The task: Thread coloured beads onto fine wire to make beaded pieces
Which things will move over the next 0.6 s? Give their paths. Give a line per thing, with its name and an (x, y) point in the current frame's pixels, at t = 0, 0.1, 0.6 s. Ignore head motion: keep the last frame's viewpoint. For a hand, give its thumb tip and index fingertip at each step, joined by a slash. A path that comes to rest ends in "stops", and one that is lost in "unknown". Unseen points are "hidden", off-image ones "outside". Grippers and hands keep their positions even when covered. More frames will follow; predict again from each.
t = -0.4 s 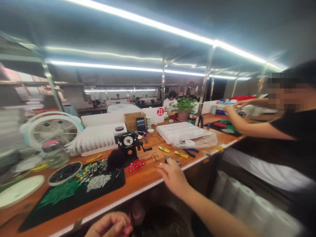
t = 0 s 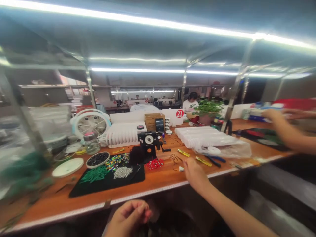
pink and silver thread snips: (184, 161) (165, 177) (149, 219)
fine beading wire: (149, 212) (148, 207) (141, 210)
right hand: (184, 163)/(183, 168) (170, 180)/(171, 191) (152, 212)/(150, 233)

